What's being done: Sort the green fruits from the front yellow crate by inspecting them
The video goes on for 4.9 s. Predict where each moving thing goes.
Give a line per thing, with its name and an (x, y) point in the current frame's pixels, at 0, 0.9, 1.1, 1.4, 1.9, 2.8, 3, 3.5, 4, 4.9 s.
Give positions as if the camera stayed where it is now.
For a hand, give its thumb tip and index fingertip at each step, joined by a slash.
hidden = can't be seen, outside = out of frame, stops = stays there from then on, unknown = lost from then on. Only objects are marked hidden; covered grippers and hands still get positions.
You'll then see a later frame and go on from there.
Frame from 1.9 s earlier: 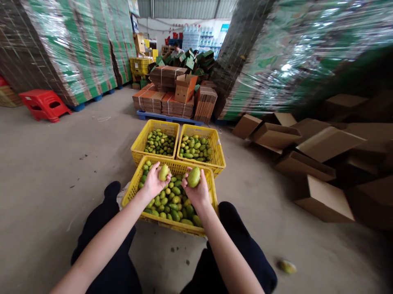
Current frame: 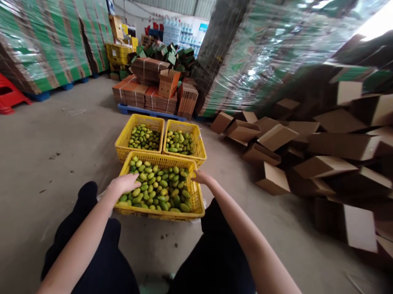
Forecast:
long green mango: hidden hidden hidden hidden (169, 167) (158, 164) (161, 168) (166, 180) (161, 170) (165, 176)
yellowish green mango: hidden hidden hidden hidden (176, 177) (183, 177) (183, 177) (184, 184) (182, 174) (180, 182)
left hand: (141, 182)/(139, 174) (144, 180)/(143, 172) (145, 180)/(143, 173) (146, 181)/(144, 175) (171, 177)/(172, 157) (159, 152)/(166, 153) (164, 155)/(172, 159) (172, 168)/(175, 183) (162, 157)/(169, 163) (170, 161)/(174, 170)
right hand: (188, 172)/(190, 169) (176, 204)/(177, 197) (175, 204)/(177, 197) (168, 196)/(168, 187) (173, 161)/(169, 167) (182, 164)/(179, 166) (182, 164)/(177, 169) (183, 172)/(177, 181) (185, 162)/(180, 167) (179, 168)/(178, 178)

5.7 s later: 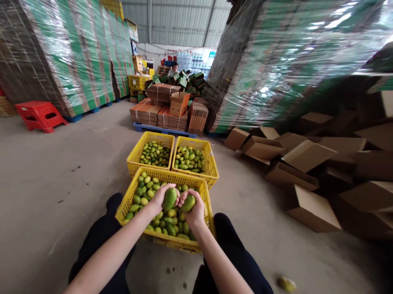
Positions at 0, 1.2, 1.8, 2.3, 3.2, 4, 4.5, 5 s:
long green mango: (170, 198) (165, 193) (163, 190) (165, 187) (173, 183) (175, 185) (186, 187) (191, 186)
yellowish green mango: (189, 203) (188, 198) (187, 198) (188, 197) (185, 186) (173, 195) (178, 188) (176, 184)
left hand: (176, 184)/(178, 195) (166, 181)/(172, 182) (164, 178)/(166, 181) (161, 180)/(166, 179) (179, 193)/(169, 179) (171, 180)/(177, 176) (179, 186)/(179, 182) (177, 183)/(177, 181)
right hand: (189, 189)/(186, 199) (192, 184)/(189, 191) (186, 186)/(187, 189) (187, 187)/(190, 189) (182, 191)/(187, 181) (178, 187)/(182, 178) (185, 186)/(182, 178) (191, 185)/(184, 179)

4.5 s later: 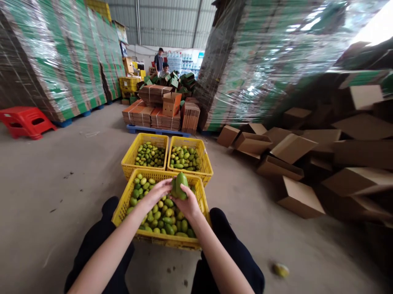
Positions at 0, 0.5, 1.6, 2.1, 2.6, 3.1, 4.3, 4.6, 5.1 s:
long green mango: (181, 185) (185, 183) (181, 181) (182, 180) (183, 187) (179, 189) (181, 196) stops
yellowish green mango: (174, 187) (171, 182) (169, 177) (171, 179) (163, 185) hidden (156, 188) stops
left hand: (174, 185)/(174, 181) (172, 182)/(172, 180) (172, 185)/(168, 172) (173, 186)/(170, 173) (167, 175)/(168, 178) unknown
right hand: (180, 184)/(177, 177) (186, 182)/(179, 178) (178, 186)/(183, 177) (179, 186)/(185, 175) (178, 184)/(181, 185) (183, 180)/(180, 181) (180, 181)/(178, 186) stops

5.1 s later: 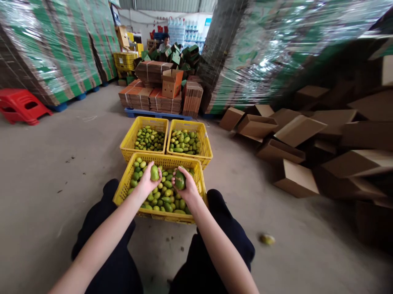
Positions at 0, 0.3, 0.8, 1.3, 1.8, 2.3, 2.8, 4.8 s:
long green mango: (180, 180) (181, 180) (181, 173) (178, 174) (179, 168) (178, 166) (180, 172) (184, 184)
yellowish green mango: (155, 173) (155, 173) (157, 172) (159, 170) (165, 163) (166, 164) (159, 167) hidden
left hand: (154, 162)/(156, 166) (155, 163)/(158, 166) (157, 166)/(161, 164) (155, 166)/(160, 164) (169, 168)/(162, 156) (165, 164)/(165, 156) (162, 159)/(164, 162) (138, 133)/(141, 135)
right hand: (177, 167)/(178, 170) (180, 167)/(180, 170) (183, 167)/(181, 164) (178, 165)/(178, 168) (172, 174)/(180, 160) (175, 171)/(181, 159) (179, 164)/(180, 167) (180, 176)/(181, 172)

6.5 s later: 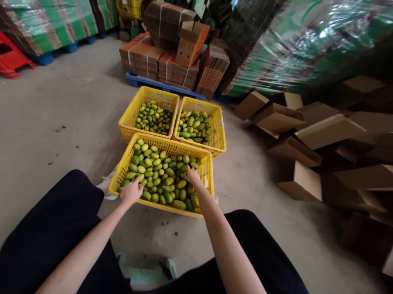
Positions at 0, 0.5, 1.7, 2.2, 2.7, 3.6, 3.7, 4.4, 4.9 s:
dark green mango: hidden hidden (213, 181) (204, 172) (192, 170) (205, 172) (204, 172) (201, 176) (206, 167)
plump green mango: hidden hidden hidden (162, 151) (168, 165) (188, 166) (188, 166) (180, 166) (189, 163)
right hand: (185, 176)/(186, 168) (171, 177)/(176, 170) (217, 178)/(209, 172) (206, 171)/(200, 163) (187, 177)/(193, 164) (200, 178)/(206, 169) (200, 178)/(204, 170) (207, 163)/(197, 166) (201, 174)/(212, 161)

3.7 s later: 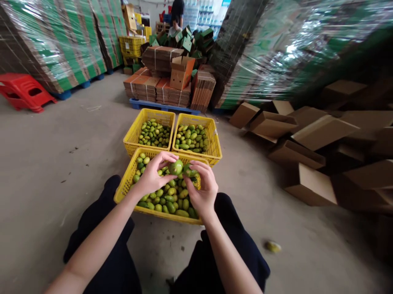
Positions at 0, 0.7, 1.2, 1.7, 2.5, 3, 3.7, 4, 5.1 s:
dark green mango: (189, 171) (189, 175) (191, 167) (188, 167) (179, 174) (175, 165) (173, 167) (174, 167) (166, 170)
plump green mango: (176, 167) (173, 170) (178, 165) (177, 165) (195, 177) (196, 168) (185, 172) (185, 171) (193, 179)
left hand: (177, 176)/(175, 164) (174, 158)/(178, 170) (180, 173)/(177, 157) (174, 160)/(178, 156) (186, 179)/(185, 172) (180, 172)/(177, 159) (173, 158)/(173, 160) (175, 160)/(171, 161) (171, 155)/(171, 166)
right hand: (187, 176)/(188, 168) (191, 164)/(186, 168) (187, 173)/(196, 163) (193, 166)/(192, 156) (200, 170)/(181, 167) (193, 170)/(196, 156) (187, 169)/(190, 165) (188, 166)/(188, 167) (193, 169)/(191, 171)

